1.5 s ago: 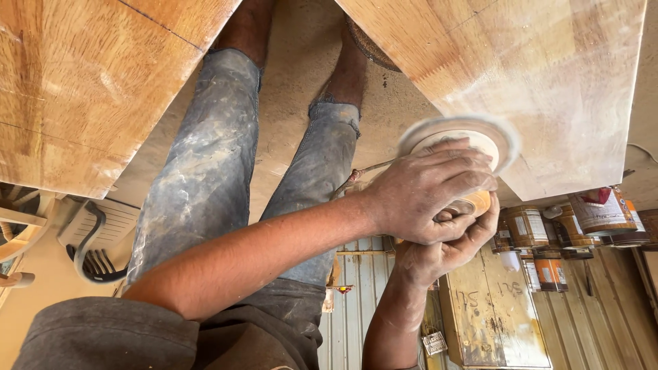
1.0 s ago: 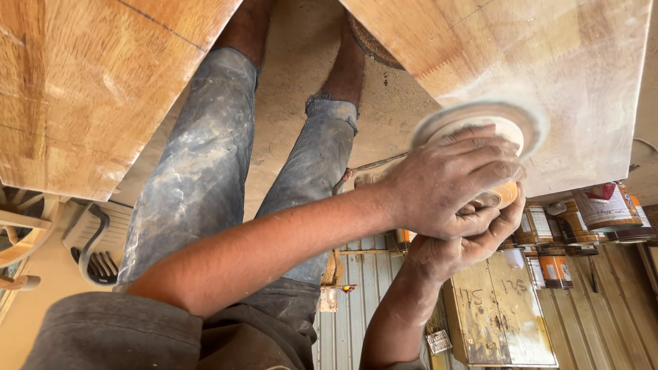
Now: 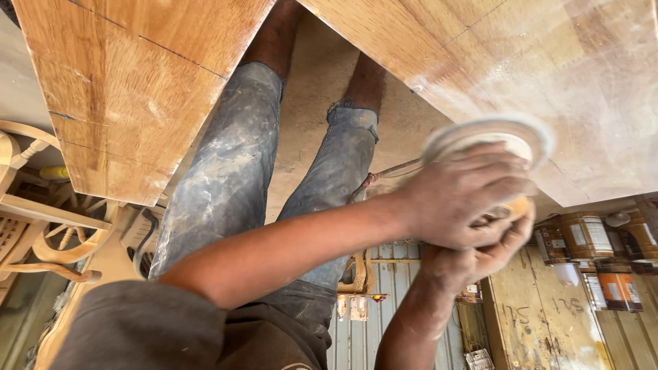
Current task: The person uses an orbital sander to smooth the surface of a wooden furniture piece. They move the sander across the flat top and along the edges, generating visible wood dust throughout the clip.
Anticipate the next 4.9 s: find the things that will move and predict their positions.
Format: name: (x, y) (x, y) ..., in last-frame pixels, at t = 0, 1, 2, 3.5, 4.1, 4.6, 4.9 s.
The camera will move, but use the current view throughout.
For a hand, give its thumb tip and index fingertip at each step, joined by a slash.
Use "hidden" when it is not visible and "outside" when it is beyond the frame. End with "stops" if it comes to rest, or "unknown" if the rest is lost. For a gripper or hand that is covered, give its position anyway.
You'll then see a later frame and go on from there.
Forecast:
orange orbital sander with round pad: (489, 168) (515, 183) (408, 63) (569, 66) (652, 163) (613, 155) (653, 133)
left hand: (517, 230)/(537, 191) (531, 236)/(556, 200) (422, 127)/(420, 64) (575, 188)/outside (633, 268)/outside (633, 267)/outside outside
right hand: (463, 238)/(528, 198) (507, 227)/(549, 210) (411, 141)/(461, 98) (455, 85)/(551, 41) (610, 175)/outside (624, 193)/(619, 157) (635, 172)/(653, 152)

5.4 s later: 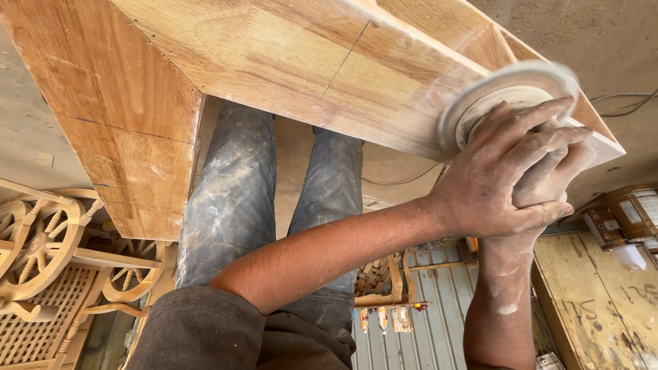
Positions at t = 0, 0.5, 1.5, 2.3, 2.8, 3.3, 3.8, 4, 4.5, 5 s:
orange orbital sander with round pad: (514, 125) (501, 108) (446, 70) (401, 43) (493, 106) (414, 57) (413, 73) (407, 55) (408, 71) (406, 84)
left hand: (570, 214)/(570, 134) (558, 208)/(554, 130) (504, 192)/(489, 91) (457, 173)/(418, 68) (547, 204)/(545, 120) (470, 177)/(436, 74) (477, 179)/(439, 68) (473, 175)/(445, 69) (470, 177)/(447, 75) (470, 181)/(446, 85)
right hand: (597, 188)/(573, 127) (508, 149)/(513, 119) (448, 106)/(477, 76) (403, 95)/(435, 64) (482, 135)/(513, 112) (407, 100)/(443, 72) (412, 96)/(452, 65) (405, 96)/(441, 66) (400, 102)/(437, 74) (400, 111)/(434, 87)

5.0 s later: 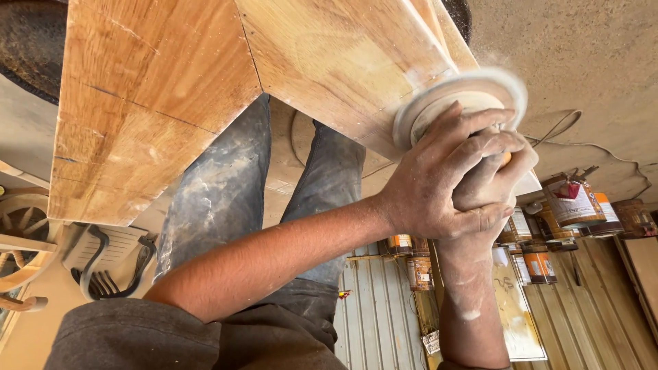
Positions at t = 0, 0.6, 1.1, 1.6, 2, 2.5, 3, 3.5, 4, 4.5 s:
orange orbital sander with round pad: (468, 131) (469, 123) (490, 127) (503, 149) (519, 168) (492, 162) (514, 150) (514, 142) (504, 129) (496, 124)
left hand: (511, 217)/(511, 143) (503, 205)/(493, 141) (515, 207)/(505, 143) (519, 223)/(514, 169) (543, 233)/(560, 194) (518, 210)/(541, 186) (549, 199)/(561, 181) (548, 188)/(566, 174) (541, 180)/(558, 162) (544, 178)/(558, 161)
right hand: (449, 147)/(491, 139) (446, 141)/(487, 128) (467, 142)/(502, 140) (483, 163)/(515, 160) (540, 203)/(535, 169) (486, 213)/(527, 178) (518, 199)/(558, 182) (518, 186)/(557, 174) (514, 180)/(552, 163) (502, 175)/(554, 156)

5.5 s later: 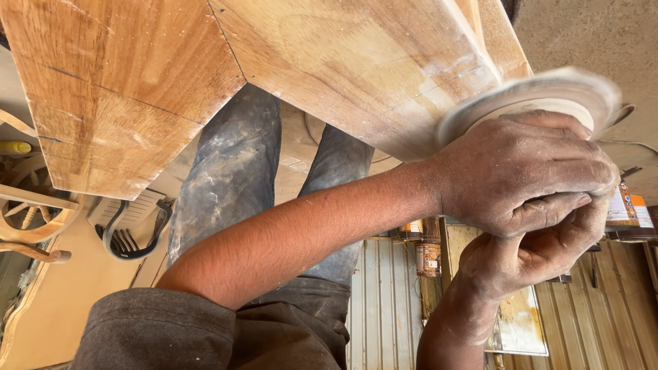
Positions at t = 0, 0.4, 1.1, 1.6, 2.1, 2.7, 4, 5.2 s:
orange orbital sander with round pad: (533, 134) (539, 152) (517, 104) (544, 152) (523, 90) (564, 176) (487, 107) (514, 149)
left hand: (587, 210)/(607, 193) (579, 218)/(598, 204) (541, 193)/(550, 161) (591, 225)/(595, 201) (600, 133)/(562, 127) (604, 227)/(607, 215) (556, 185)/(532, 83) (554, 199)/(537, 184)
right hand: (533, 200)/(598, 187) (540, 215)/(589, 200) (483, 178)/(533, 155) (546, 212)/(576, 196) (445, 155)/(499, 122) (548, 227)/(595, 222) (410, 138)/(471, 116) (493, 201)/(528, 188)

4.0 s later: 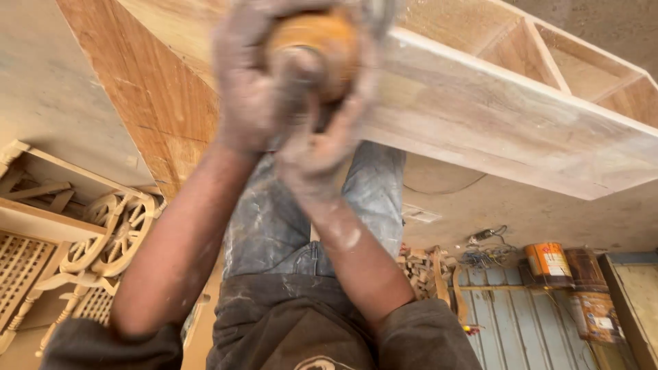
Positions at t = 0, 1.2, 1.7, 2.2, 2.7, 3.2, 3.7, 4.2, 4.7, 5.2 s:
orange orbital sander with round pad: (319, 46) (461, 94) (424, 66) (479, 87) (460, 77) (460, 76) (484, 84) (463, 77) (483, 101) (533, 129)
left hand: (306, 67)/(325, 13) (491, 123)/(502, 122) (434, 95)/(450, 90) (523, 122)/(532, 96) (505, 118)/(511, 88) (508, 109)/(511, 93) (535, 127)/(541, 99) (504, 109)/(509, 88) (544, 145)/(550, 114) (587, 173)/(589, 161)
right hand: (305, 98)/(364, 69) (462, 153)/(518, 135) (422, 140)/(485, 121) (470, 153)/(535, 143) (446, 150)/(519, 135) (450, 151)/(523, 137) (477, 159)/(545, 152) (459, 148)/(526, 138) (482, 166)/(544, 162) (529, 197)/(585, 170)

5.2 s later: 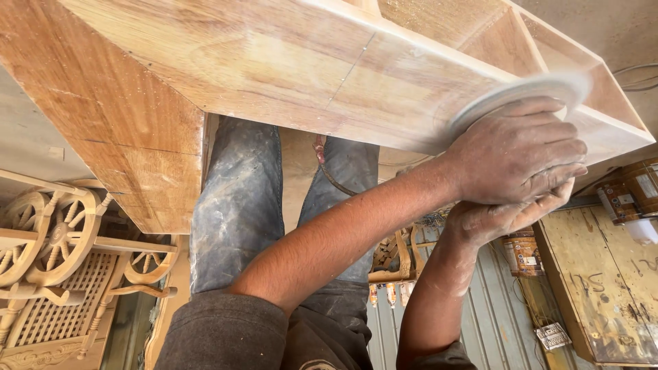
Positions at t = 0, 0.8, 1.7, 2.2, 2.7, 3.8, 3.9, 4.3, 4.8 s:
orange orbital sander with round pad: (524, 128) (506, 86) (508, 85) (561, 112) (324, 62) (534, 93) (485, 84) (300, 50) (523, 118)
left hand: (576, 175)/(574, 160) (567, 221)/(589, 94) (514, 172)/(518, 102) (598, 194)/(624, 131) (291, 110)/outside (573, 192)/(602, 115) (486, 174)/(520, 98) (231, 131)/(185, 14) (549, 172)/(554, 139)
right hand: (523, 197)/(566, 165) (520, 139)/(528, 108) (503, 102)/(507, 73) (586, 151)/(563, 118) (293, 88)/(288, 8) (566, 155)/(546, 118) (532, 147)/(509, 98) (217, 90)/(226, 29) (554, 189)/(549, 148)

